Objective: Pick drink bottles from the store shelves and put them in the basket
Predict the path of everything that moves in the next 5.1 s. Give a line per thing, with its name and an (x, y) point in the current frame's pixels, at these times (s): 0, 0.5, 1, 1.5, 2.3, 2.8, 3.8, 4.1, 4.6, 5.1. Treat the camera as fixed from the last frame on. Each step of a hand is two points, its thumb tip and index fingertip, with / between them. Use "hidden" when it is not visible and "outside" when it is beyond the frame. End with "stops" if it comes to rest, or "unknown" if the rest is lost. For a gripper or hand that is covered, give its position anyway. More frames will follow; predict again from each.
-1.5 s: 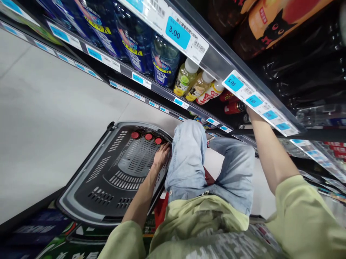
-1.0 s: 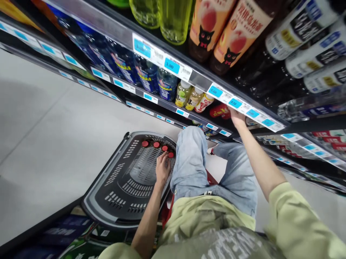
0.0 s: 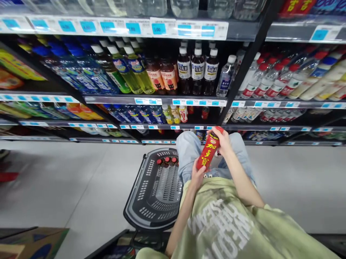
red herbal tea bottle with red cap: (209, 150) (213, 156) (211, 153) (211, 155) (205, 155) (210, 152) (209, 155) (209, 155) (209, 156) (205, 161)
left hand: (204, 168)/(201, 159) (204, 167)/(206, 161) (210, 169)/(203, 158) (206, 170)/(206, 162) (190, 160)/(203, 164) (212, 170)/(204, 162) (207, 165)/(204, 155) (207, 166)/(204, 154) (207, 166)/(206, 156) (197, 165)/(202, 158)
right hand: (211, 130)/(211, 133) (218, 132)/(219, 135) (215, 130)/(217, 133) (216, 131)/(217, 134) (212, 132)/(214, 136) (209, 132)/(211, 134) (205, 136)/(207, 137) (204, 136)/(206, 137) (204, 135)/(206, 137) (201, 137)/(201, 140)

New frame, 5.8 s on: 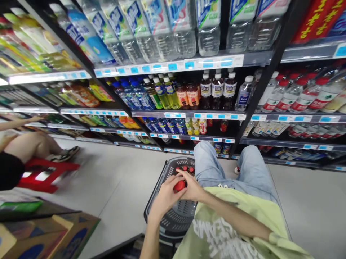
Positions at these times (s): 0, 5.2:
red herbal tea bottle with red cap: (180, 186) (176, 177)

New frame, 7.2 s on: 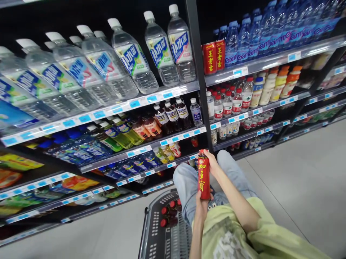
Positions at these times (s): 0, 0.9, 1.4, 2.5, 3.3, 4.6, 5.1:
red herbal tea bottle with red cap: (204, 176) (205, 174) (206, 174) (205, 178) (209, 173) (177, 219) (176, 240)
left hand: (199, 189)/(207, 189) (210, 190)/(207, 186) (216, 195)/(206, 185) (192, 194)/(209, 193) (216, 192)/(206, 180) (167, 228)/(170, 221) (181, 238)/(179, 231)

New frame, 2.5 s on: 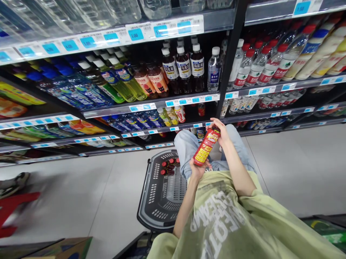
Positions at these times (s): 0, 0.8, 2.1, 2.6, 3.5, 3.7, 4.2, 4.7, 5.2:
red herbal tea bottle with red cap: (207, 146) (211, 143) (175, 173) (172, 187) (171, 172) (171, 171) (171, 170) stops
left hand: (191, 157)/(206, 159) (214, 160)/(206, 148) (165, 177)/(167, 173) (176, 186)/(175, 181) (173, 175)/(170, 173) (173, 174)/(171, 173) (174, 168)/(172, 167) (172, 169)/(172, 167) (185, 172)/(187, 172)

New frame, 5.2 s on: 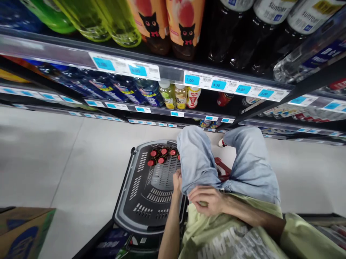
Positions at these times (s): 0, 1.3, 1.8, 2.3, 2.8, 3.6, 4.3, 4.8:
red herbal tea can: (225, 99) (225, 98) (230, 125) (251, 201) (262, 208) (279, 230) (276, 238) (271, 247)
left hand: (179, 172)/(183, 173) (186, 182)/(186, 175) (188, 183)/(184, 171) (246, 214)/(221, 183) (261, 220)/(231, 193) (257, 227)/outside (264, 234)/(237, 221) unknown
right hand: (194, 202)/(189, 205) (222, 98)/(230, 93) (232, 123)/(237, 112) (275, 189)/(244, 163) (281, 202)/(252, 171) (305, 196)/(253, 164) (338, 239)/(260, 179) (290, 227)/(242, 182)

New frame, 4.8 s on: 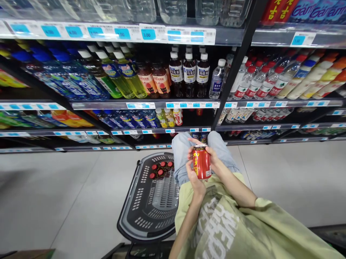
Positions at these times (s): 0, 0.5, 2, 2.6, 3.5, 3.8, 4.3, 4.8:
red herbal tea can: (202, 163) (205, 161) (197, 159) (166, 193) (157, 212) (153, 207) (154, 203) (155, 203)
right hand: (204, 147)/(190, 141) (209, 145)/(195, 139) (193, 163)/(187, 142) (170, 205)/(161, 178) (178, 184)/(175, 188) (176, 182)/(171, 186) stops

